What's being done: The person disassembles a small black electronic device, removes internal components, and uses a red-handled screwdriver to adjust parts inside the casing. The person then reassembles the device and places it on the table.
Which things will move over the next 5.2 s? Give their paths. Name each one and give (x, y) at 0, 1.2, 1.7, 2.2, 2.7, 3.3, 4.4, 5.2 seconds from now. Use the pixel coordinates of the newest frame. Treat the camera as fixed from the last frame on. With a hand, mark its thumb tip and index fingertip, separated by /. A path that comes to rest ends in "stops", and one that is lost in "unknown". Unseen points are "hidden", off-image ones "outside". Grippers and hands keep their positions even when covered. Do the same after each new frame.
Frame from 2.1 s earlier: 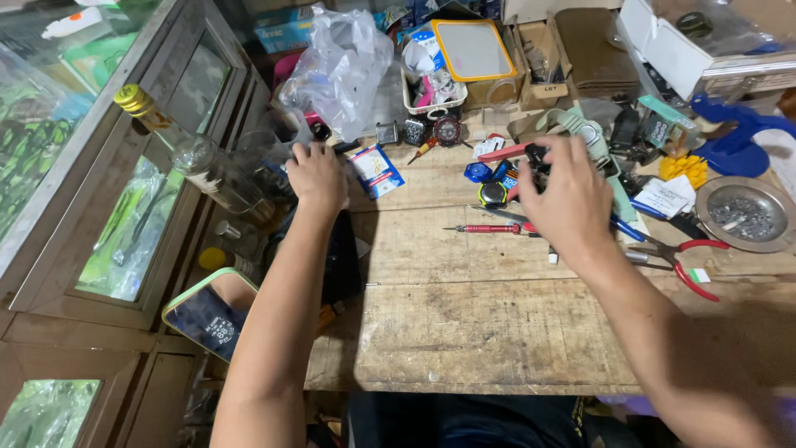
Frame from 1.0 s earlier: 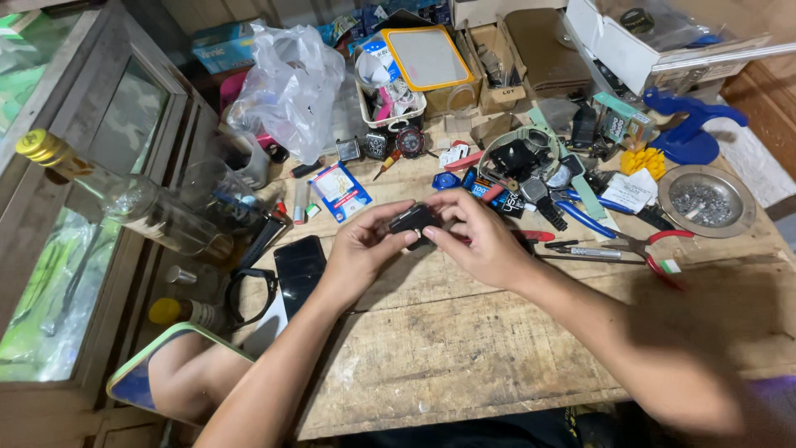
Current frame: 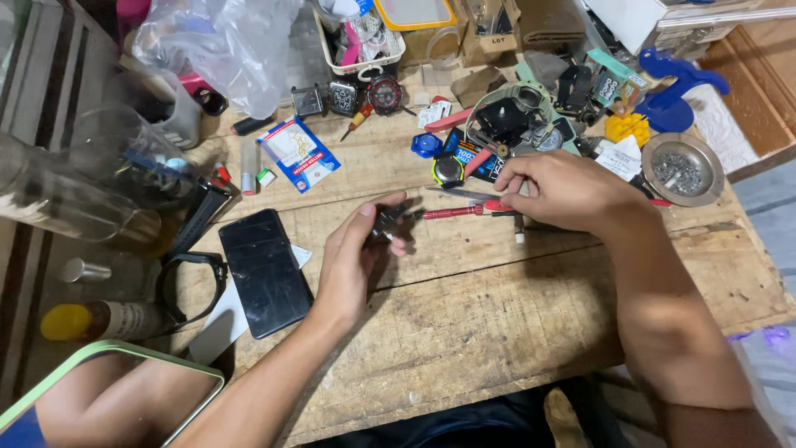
black square clock movement casing: (388, 221) (374, 235) (375, 233) (378, 230) (375, 231) (382, 231) (386, 236) (385, 220)
red-handled flat prying blade: (499, 205) (378, 252) (381, 248) (383, 248) (387, 247) (392, 247) (439, 223) (425, 237)
left hand: (367, 209)/(402, 198) (322, 205)/(394, 205) (322, 209)/(392, 205) (326, 209)/(390, 203) (345, 213)/(387, 200) (360, 214)/(389, 206) (424, 254)/(366, 170) (406, 237)/(382, 175)
right hand: (516, 200)/(512, 197) (403, 260)/(381, 269) (404, 254)/(390, 270) (405, 254)/(391, 271) (410, 254)/(389, 269) (407, 253)/(385, 267) (420, 232)/(405, 212) (395, 242)/(405, 208)

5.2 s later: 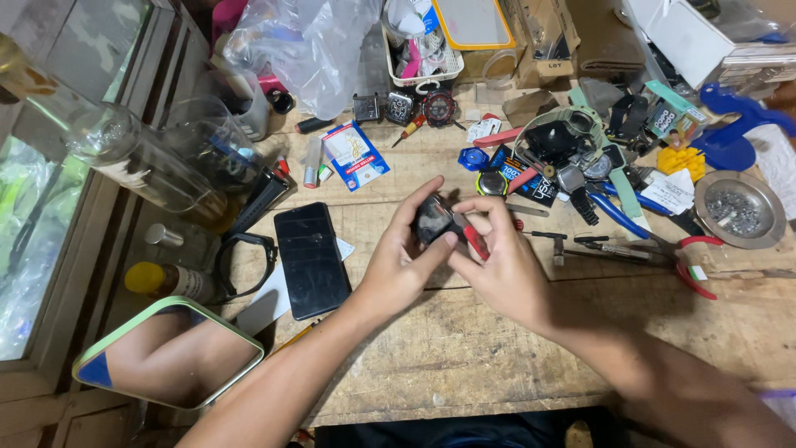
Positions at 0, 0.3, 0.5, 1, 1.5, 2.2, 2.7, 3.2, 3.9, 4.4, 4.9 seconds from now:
black square clock movement casing: (434, 220) (426, 227) (425, 235) (424, 238) (424, 242) (427, 245) (431, 244) (427, 240) (425, 242) (429, 226) (422, 232)
red-handled flat prying blade: (474, 239) (467, 235) (467, 237) (484, 243) (477, 239) (479, 236) (485, 234) (479, 235) (483, 225) (485, 219) (486, 227)
left hand: (453, 239)/(437, 178) (451, 243)/(445, 197) (451, 250)/(450, 207) (448, 256)/(453, 221) (454, 259)/(459, 216) (452, 268)/(454, 215) (470, 270)/(469, 217) (458, 260)/(460, 215) (456, 263)/(458, 220) (454, 237)/(438, 202) (404, 198)/(441, 217)
right hand: (441, 243)/(454, 212) (471, 242)/(463, 231) (474, 241)/(464, 240) (471, 239)/(467, 236) (463, 237)/(462, 234) (462, 238)/(465, 228) (475, 235)/(476, 235) (467, 235)/(467, 239) (458, 238)/(457, 242) (480, 233)/(481, 214) (459, 235)/(454, 206)

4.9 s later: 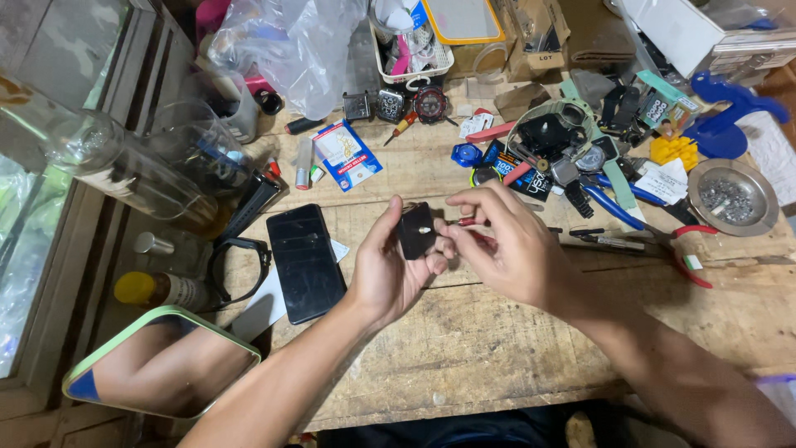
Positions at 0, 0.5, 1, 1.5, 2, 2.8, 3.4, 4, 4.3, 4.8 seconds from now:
black square clock movement casing: (417, 231) (428, 242) (432, 250) (432, 238) (428, 235) (437, 241) (446, 216) (473, 188) (467, 193) (460, 219)
translucent smoky plastic cover with circuit board: hidden hidden hidden hidden hidden hidden (436, 249) (427, 240) (419, 235) (417, 232)
red-handled flat prying blade: (479, 224) (479, 232) (479, 241) stops
small white plastic gear: hidden hidden hidden hidden hidden hidden (432, 244) (421, 239) (415, 234) (411, 231)
small white plastic gear: hidden hidden hidden hidden hidden hidden (451, 252) (441, 245) (434, 239) (430, 236)
left hand: (397, 198)/(435, 216) (390, 206)/(458, 231) (399, 202)/(451, 235) (406, 206)/(457, 239) (404, 212)/(447, 240) (415, 210)/(457, 242) (414, 205)/(462, 235) (399, 203)/(453, 218) (391, 202)/(443, 214) (387, 199)/(440, 211)
right hand: (454, 234)/(448, 205) (428, 269)/(424, 212) (431, 281)/(428, 226) (444, 263)/(436, 219) (453, 263)/(437, 210) (453, 276)/(444, 219) (469, 244)/(451, 203) (498, 191)/(474, 193) (491, 193)/(470, 200) (483, 205)/(468, 198)

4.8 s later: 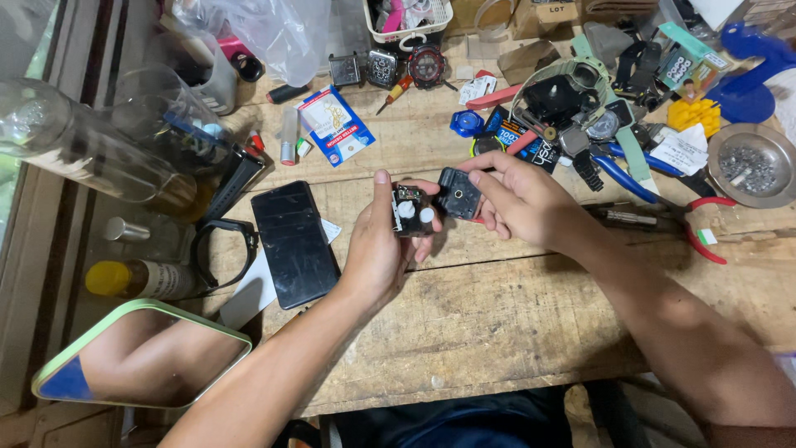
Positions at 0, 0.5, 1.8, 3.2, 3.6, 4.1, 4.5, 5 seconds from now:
translucent smoky plastic cover with circuit board: (412, 210) (403, 205) hidden (365, 186) (365, 186) (369, 187) (396, 203) (408, 230)
small white plastic gear: (405, 209) (399, 202) hidden (375, 219) stops
small white plastic gear: (427, 214) (418, 210) (393, 211) (410, 223) stops
left hand: (379, 174)/(437, 186) (374, 162)/(429, 184) (388, 174)/(381, 204) (356, 143)/(391, 175) (349, 144)/(386, 185) (356, 172)/(399, 164) (379, 210)/(428, 174) (393, 219)/(448, 194)
right hand: (484, 178)/(467, 170) (480, 179)/(466, 173) (480, 180)/(472, 166) (476, 182)/(471, 165) (473, 184)/(468, 167) (473, 184)/(468, 166) (471, 181)/(464, 163) (445, 226)/(434, 188)

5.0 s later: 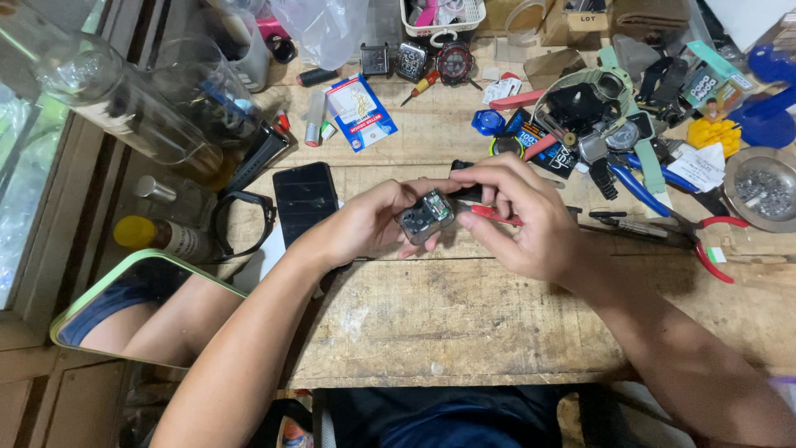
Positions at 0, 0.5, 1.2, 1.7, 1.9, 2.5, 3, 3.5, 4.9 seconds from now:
black square clock movement casing: (465, 183) (465, 183) (465, 183) (465, 183) (465, 183) (460, 189) (456, 188) (443, 185) (425, 172)
translucent smoky plastic cover with circuit board: (425, 217) (429, 231) (445, 189) (392, 148) (389, 151) (389, 168) (387, 172) (385, 160) (385, 160)
left hand: (413, 203)/(467, 186) (414, 221)/(450, 166) (434, 194)/(448, 186) (387, 160)/(392, 141) (383, 165)/(387, 145) (370, 190)/(386, 161) (371, 203)/(389, 168) (384, 186)/(407, 148) (430, 213)/(398, 156)
right hand: (463, 214)/(456, 176) (450, 248)/(435, 204) (457, 216)/(464, 163) (477, 219)/(479, 152) (475, 213)/(475, 153) (473, 216)/(467, 158) (471, 213)/(465, 157) (455, 207)/(458, 154) (432, 221)/(425, 195)

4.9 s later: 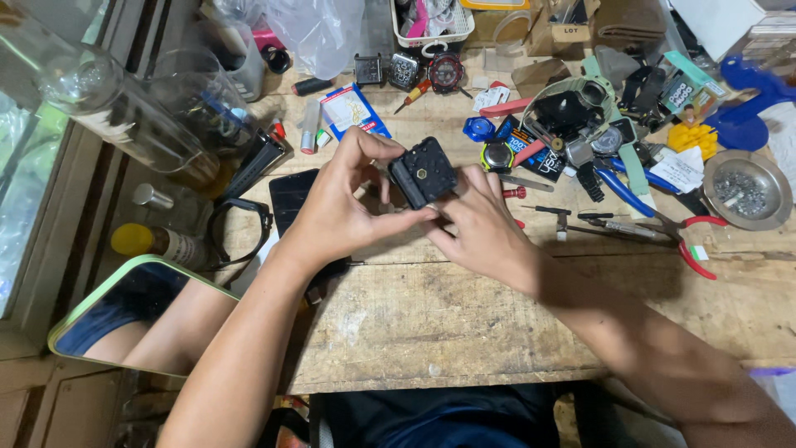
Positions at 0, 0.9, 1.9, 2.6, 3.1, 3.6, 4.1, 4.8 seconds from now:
black square clock movement casing: (423, 173) (434, 173) (448, 188) (452, 196) stops
thin metal contact strip: hidden (483, 170) (445, 182) (449, 188) (448, 192) (443, 195) (451, 196) (462, 198)
left hand: (426, 215)/(394, 160) (449, 213)/(394, 164) (461, 228)/(439, 168) (460, 231)/(458, 172) (458, 232)/(455, 178) (459, 232)/(453, 176) (451, 234)/(460, 175) (433, 204)/(460, 182)
right hand: (426, 224)/(419, 199) (497, 178)/(497, 171) (458, 189)/(459, 187) (467, 189)/(468, 188) (464, 196)/(471, 192) (460, 196)/(466, 193) (468, 189)/(472, 185) (483, 198)/(482, 186)

